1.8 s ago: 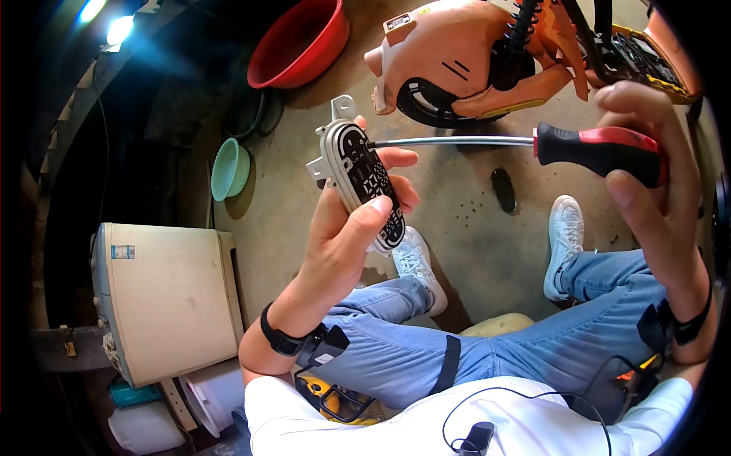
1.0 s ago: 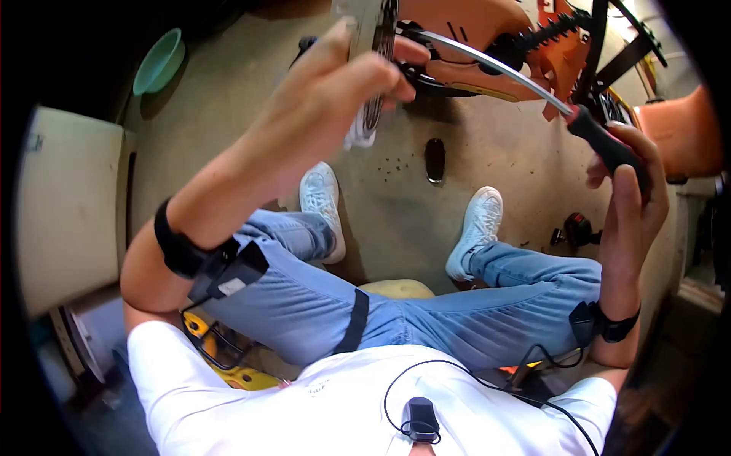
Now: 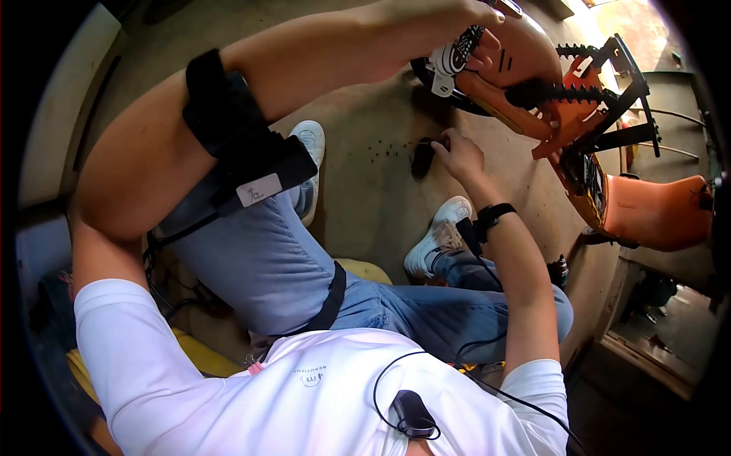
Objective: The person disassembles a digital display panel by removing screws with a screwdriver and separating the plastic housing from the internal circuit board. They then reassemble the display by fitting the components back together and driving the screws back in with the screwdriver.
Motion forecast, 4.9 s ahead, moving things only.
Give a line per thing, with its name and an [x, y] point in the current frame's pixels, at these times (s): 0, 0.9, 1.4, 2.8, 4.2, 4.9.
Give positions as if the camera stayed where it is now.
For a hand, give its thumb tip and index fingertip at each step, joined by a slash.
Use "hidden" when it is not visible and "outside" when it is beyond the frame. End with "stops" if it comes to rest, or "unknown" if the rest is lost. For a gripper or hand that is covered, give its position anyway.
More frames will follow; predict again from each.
oval digital display panel: [459, 50] [449, 38] [496, 15] [511, 10] [538, 21] [531, 24]
red and black screwdriver: [431, 141] [513, 126] [629, 182] [621, 196] [629, 219] [627, 218]
small black screw: hidden [449, 101] [555, 45] [559, 41] [555, 89] [552, 90]
left hand: [493, 27]/[500, 43] [497, 7]/[503, 13] [550, 24]/[530, 16] [570, 36]/[550, 12] [573, 84]/[578, 41] [568, 92]/[571, 44]
right hand: [433, 142]/[445, 134] [533, 134]/[539, 124] [656, 228]/[645, 196] [651, 242]/[640, 206] [658, 254]/[643, 219] [657, 253]/[645, 219]

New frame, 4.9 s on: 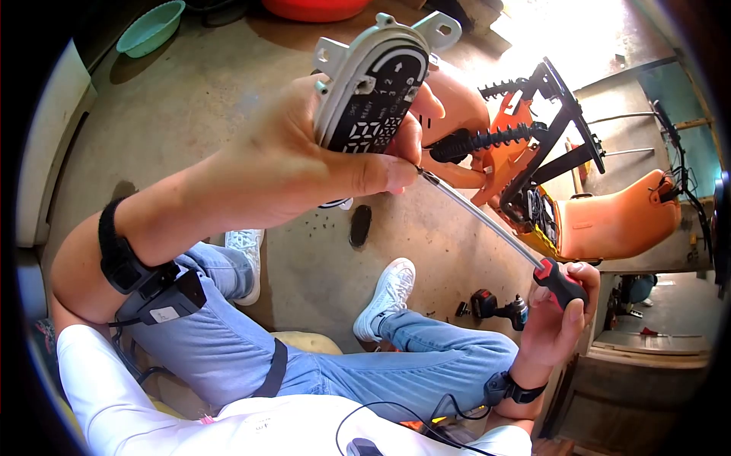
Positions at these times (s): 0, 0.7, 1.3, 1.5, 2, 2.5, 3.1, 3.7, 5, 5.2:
oval digital display panel: [368, 114] [353, 116] [373, 117] [381, 119] [372, 116] [370, 118] [371, 140] [369, 151] [354, 141] [355, 139]
red and black screwdriver: [545, 271] [542, 257] [514, 274] [514, 273] [504, 261] [494, 250] [504, 249] [502, 259] [481, 247] [483, 246]
small black screw: [419, 170] [394, 151] [348, 188] [354, 188] [373, 186] [355, 187] hidden hidden [342, 197] [345, 193]
left hand: [410, 182]/[427, 114] [397, 126]/[411, 101] [410, 122]/[425, 92] [418, 132]/[429, 94] [406, 132]/[415, 93] [409, 135]/[403, 91] [403, 136]/[398, 104] [398, 153]/[396, 125] [391, 154]/[384, 117] [389, 148]/[384, 115]
right hand: [584, 302]/[571, 264] [585, 292]/[576, 252] [563, 317]/[565, 259] [560, 323]/[566, 262] [539, 318]/[561, 255] [558, 276]/[547, 223] [530, 262]/[527, 229] [536, 255]/[520, 245] [541, 265]/[534, 228] [554, 258]/[533, 223]

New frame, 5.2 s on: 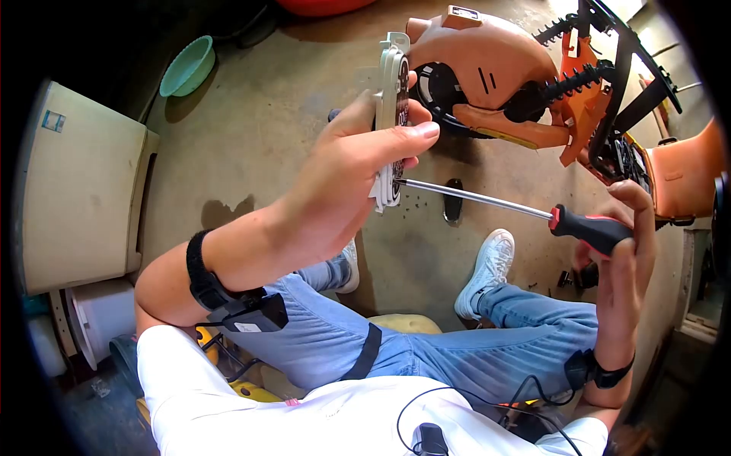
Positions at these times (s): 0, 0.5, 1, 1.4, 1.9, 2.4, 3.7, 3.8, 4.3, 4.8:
oval digital display panel: [392, 123] [390, 122] [392, 118] [390, 122] [392, 127] [387, 120] [388, 113] [388, 112] [355, 154] [353, 146]
red and black screwdriver: [559, 220] [560, 222] [555, 230] [553, 229] [557, 237] [554, 230] [556, 230] [556, 228] [585, 192] [446, 195]
left hand: [425, 126]/[420, 89] [422, 122]/[421, 85] [427, 133]/[421, 87] [421, 127]/[415, 83] [420, 134]/[414, 83] [417, 129]/[408, 77] [420, 131]/[426, 90] [418, 132]/[427, 91] [372, 92]/[384, 93] [371, 96]/[371, 103]
right hand: [637, 234]/[614, 184] [637, 246]/[628, 179] [617, 255]/[618, 207] [603, 258]/[616, 199] [624, 250]/[616, 197] [622, 238]/[611, 192] [613, 260]/[606, 201] [607, 259]/[598, 211] [615, 213]/[604, 184] [447, 192]/[455, 181]

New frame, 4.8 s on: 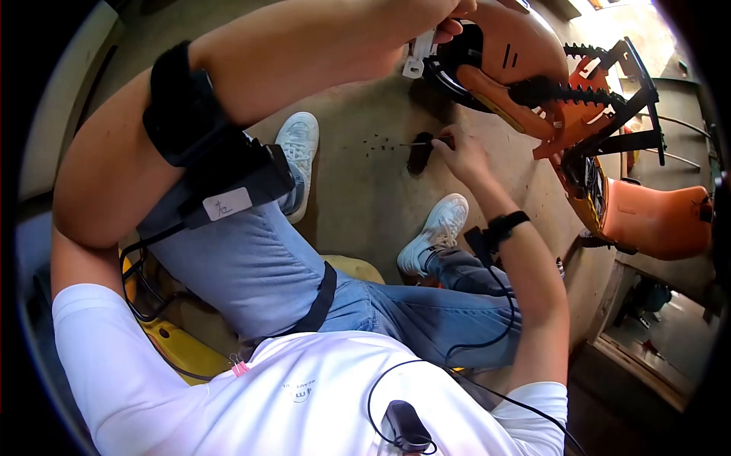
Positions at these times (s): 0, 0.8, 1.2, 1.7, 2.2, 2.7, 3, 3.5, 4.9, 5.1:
oval digital display panel: [423, 43] [417, 49] [417, 44] [500, 21] [507, 40] [509, 41] [508, 39] [510, 38] [514, 38] [495, 36]
red and black screwdriver: [432, 142] [430, 145] [535, 135] [614, 202] [615, 201] [613, 202] [613, 205] [612, 208] [618, 212] [620, 219]
small black screw: hidden hidden [448, 89] [514, 95] [542, 86] [540, 84] [533, 87] [530, 95] [512, 109] [503, 105]
left hand: [474, 10]/[472, 15] [476, 6]/[480, 12] [470, 12]/[468, 15] [558, 40]/[546, 32] [562, 71]/[546, 54] [563, 76]/[546, 55] [555, 79]/[544, 54] [542, 93]/[542, 57] [539, 82]/[539, 62] [533, 37]/[536, 37]
right hand: [435, 140]/[445, 133] [432, 141]/[442, 135] [564, 147]/[561, 139] [644, 231]/[632, 203] [645, 231]/[632, 203] [643, 232]/[632, 205] [643, 233]/[630, 207] [641, 237]/[632, 211] [653, 235]/[642, 211] [653, 254]/[648, 222]

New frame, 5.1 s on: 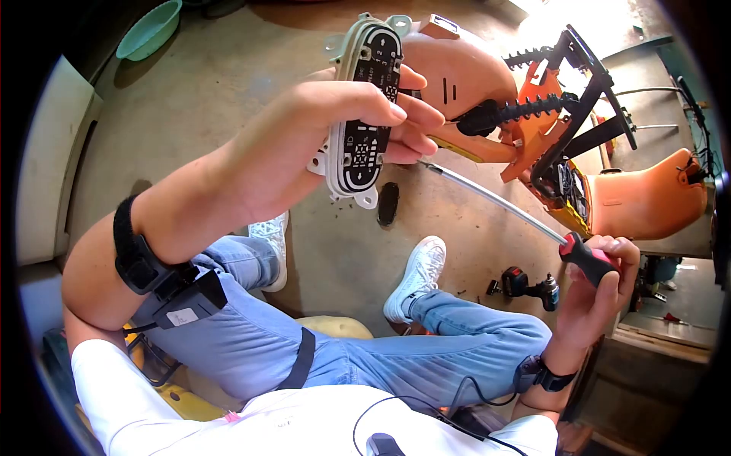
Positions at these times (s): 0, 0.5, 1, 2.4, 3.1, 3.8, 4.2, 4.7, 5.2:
oval digital display panel: [365, 112] [377, 116] [380, 123] [392, 135] stops
red and black screwdriver: [571, 246] [551, 253] [529, 241] [516, 232] stops
small black screw: [420, 162] [391, 172] [384, 173] [385, 177] [386, 176] [392, 177] [393, 179] [387, 180] hidden
left hand: [394, 102]/[422, 86] [410, 113]/[440, 91] [419, 131]/[435, 107] [408, 119]/[430, 105] unknown
right hand: [616, 276]/[609, 237] [599, 289]/[599, 245] [574, 285]/[597, 229] [581, 247]/[575, 211] [578, 244]/[570, 212] [582, 250]/[576, 208] [584, 257]/[573, 211] [584, 256]/[569, 217] [581, 251]/[563, 211]

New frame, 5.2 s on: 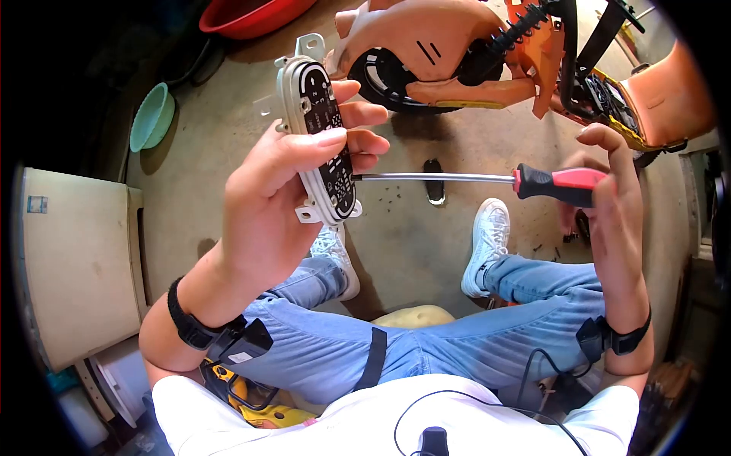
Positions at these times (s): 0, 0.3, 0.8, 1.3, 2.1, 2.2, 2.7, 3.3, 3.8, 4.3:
red and black screwdriver: [522, 180] [526, 183] [517, 180] [517, 183] [533, 184] [534, 184] [536, 184] [564, 311] [544, 329] hidden
left hand: [317, 128]/[358, 86] [318, 128]/[358, 88] [314, 126]/[352, 86] [315, 128]/[352, 88] [309, 136]/[339, 90] [306, 136]/[337, 89] [310, 119]/[328, 80] [316, 120]/[338, 97] [325, 128]/[350, 101] [320, 123]/[341, 98]
right hand: [603, 180]/[578, 132] [596, 172]/[578, 140] [592, 190]/[579, 130] [581, 202]/[573, 141] [572, 203]/[565, 170] [574, 202]/[558, 176] [579, 200]/[562, 153] [561, 364]/[597, 315] [559, 355]/[579, 309] [552, 344]/[563, 300]

